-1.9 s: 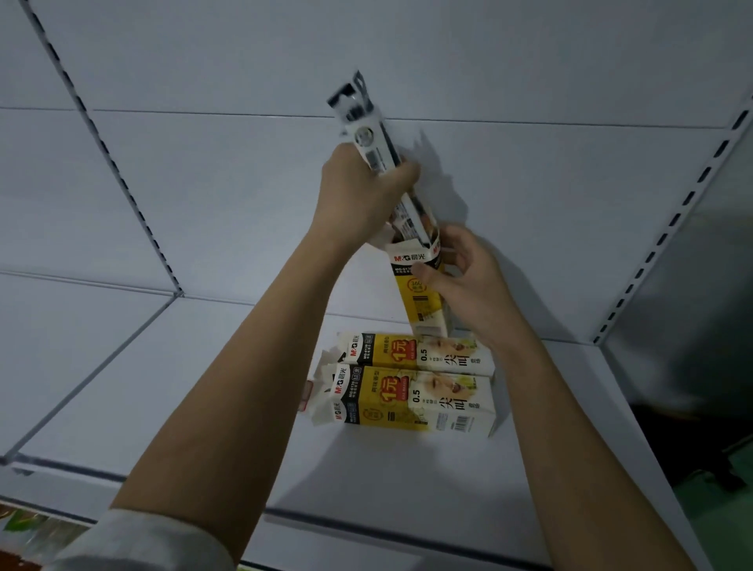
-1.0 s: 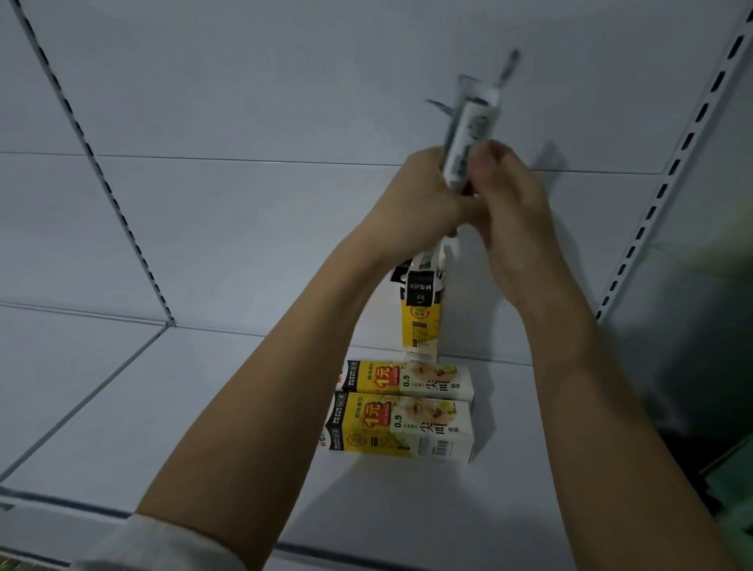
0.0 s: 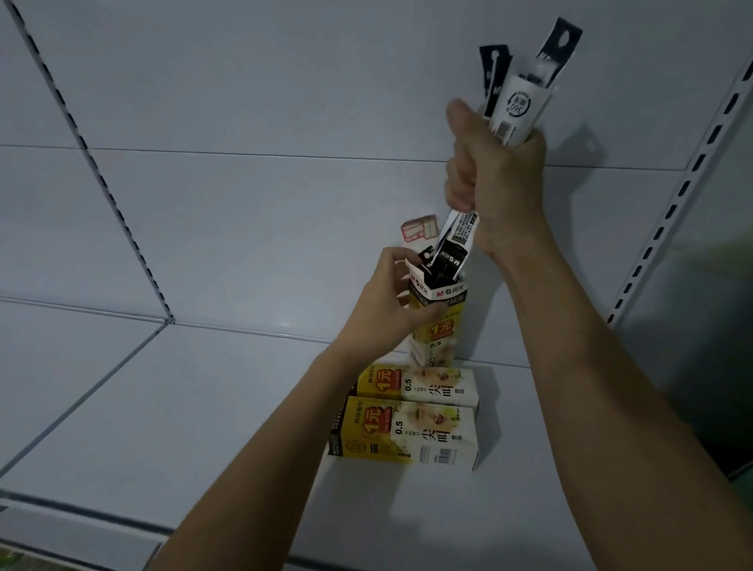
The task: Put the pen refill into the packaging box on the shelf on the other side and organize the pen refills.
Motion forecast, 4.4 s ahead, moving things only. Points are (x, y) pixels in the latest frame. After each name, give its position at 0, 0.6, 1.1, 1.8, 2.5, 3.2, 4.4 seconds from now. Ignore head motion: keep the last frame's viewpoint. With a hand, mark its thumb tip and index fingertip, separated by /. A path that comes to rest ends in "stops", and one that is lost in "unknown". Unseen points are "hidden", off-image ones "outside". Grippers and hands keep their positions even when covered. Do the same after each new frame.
bunch of packaged pen refills: (497, 165) (442, 211) (451, 206) (443, 261) hidden hidden hidden
yellow and white pen refill box: (435, 320) (435, 322) (435, 325) (437, 328) (438, 326) (434, 324) (417, 326)
left hand: (441, 307)/(422, 267) (433, 314)/(413, 269) (434, 314)/(416, 271) (436, 314)/(421, 271) (432, 312)/(420, 271) (430, 306)/(417, 264) (415, 305)/(380, 270)
right hand: (442, 115)/(482, 155) (395, 184)/(435, 220) (414, 173)/(443, 217) (408, 226)/(416, 259) (409, 250)/(408, 269) (411, 260)/(404, 244) (403, 265)/(396, 267)

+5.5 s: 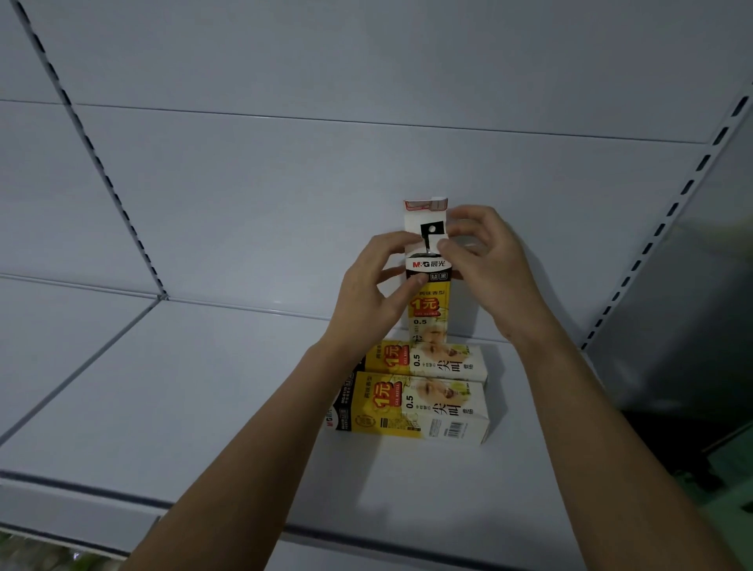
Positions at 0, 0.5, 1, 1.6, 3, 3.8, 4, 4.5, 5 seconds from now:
yellow and white pen refill box: (428, 299) (425, 295) (429, 293) (417, 301) (389, 332) stops
yellow and white pen refill box: (416, 359) (416, 359) (416, 359) (416, 359) (399, 358) (376, 307) (376, 312) stops
left hand: (422, 270)/(419, 236) (422, 268)/(423, 237) (424, 269)/(422, 234) (413, 266)/(412, 237) (317, 336)/(325, 328) (341, 244)/(311, 222) (374, 271)/(351, 226) (364, 270)/(369, 245) (357, 274)/(376, 256)
right hand: (441, 240)/(451, 208) (438, 229)/(422, 221) (440, 242)/(424, 241) (420, 280)/(434, 226) (384, 337)/(378, 318) (355, 275)/(392, 244) (357, 280)/(402, 245) (395, 254)/(381, 243) (394, 262)/(398, 243)

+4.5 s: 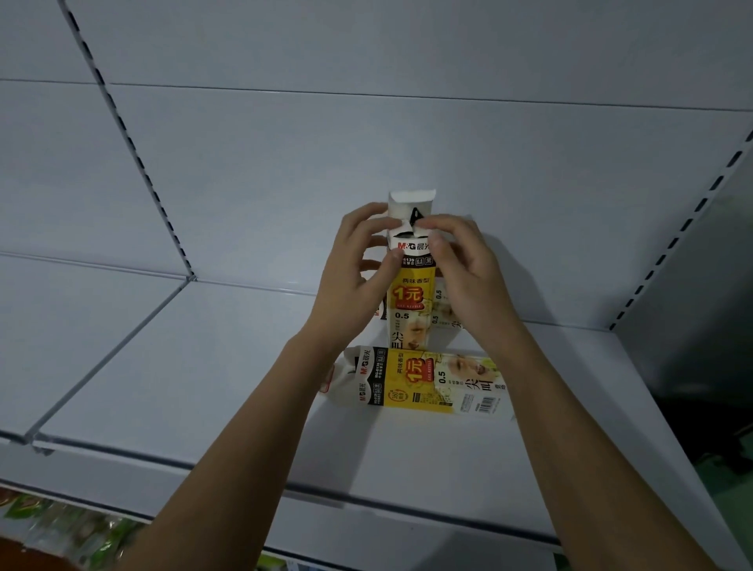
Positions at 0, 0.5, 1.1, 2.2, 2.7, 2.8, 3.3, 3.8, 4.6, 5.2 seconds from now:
yellow and white pen refill box: (411, 290) (409, 293) (407, 293) (409, 292) (410, 293) (409, 293) (410, 294) (404, 294) (425, 321) (432, 321)
left hand: (399, 246)/(403, 221) (392, 250)/(411, 232) (398, 252)/(395, 223) (404, 252)/(393, 214) (402, 254)/(385, 218) (402, 253)/(383, 221) (402, 254)/(394, 220) (407, 257)/(407, 229) (366, 305)/(359, 302) (359, 301)/(357, 301)
right hand: (431, 229)/(415, 219) (429, 238)/(433, 219) (424, 222)/(412, 213) (429, 221)/(415, 213) (426, 220)/(415, 212) (425, 219)/(417, 210) (436, 228)/(419, 221) (430, 229)/(413, 232) (424, 345)/(413, 306) (414, 331)/(416, 315)

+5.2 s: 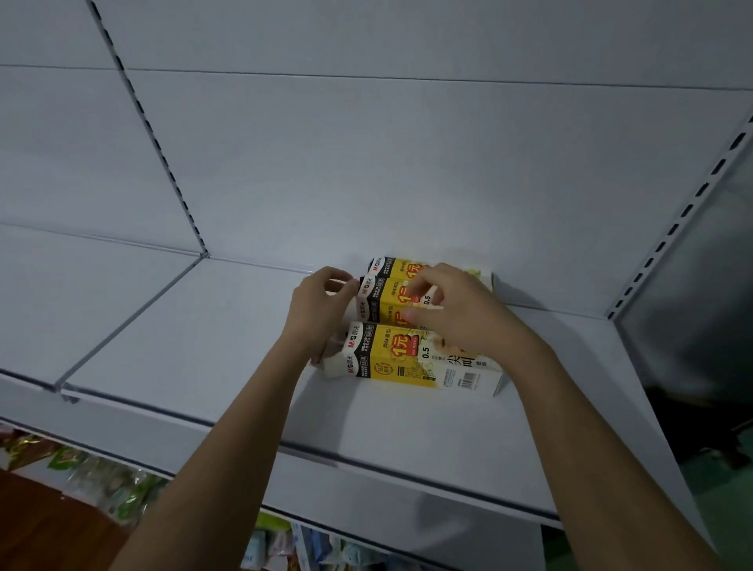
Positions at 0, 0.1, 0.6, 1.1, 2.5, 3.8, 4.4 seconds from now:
yellow and white pen refill box: (421, 357) (421, 357) (377, 296) (359, 309) (354, 312) (364, 347) (421, 331)
left hand: (354, 278)/(352, 279) (341, 286)/(345, 291) (311, 221)/(305, 216) (336, 246)/(353, 227) (354, 256)/(319, 210) (317, 303)/(307, 314) (363, 280)/(351, 270)
right hand: (401, 307)/(405, 292) (372, 342)/(373, 306) (347, 255)/(384, 226) (370, 235)/(363, 210) (374, 217)/(361, 216) (365, 333)/(362, 337) (465, 297)/(479, 292)

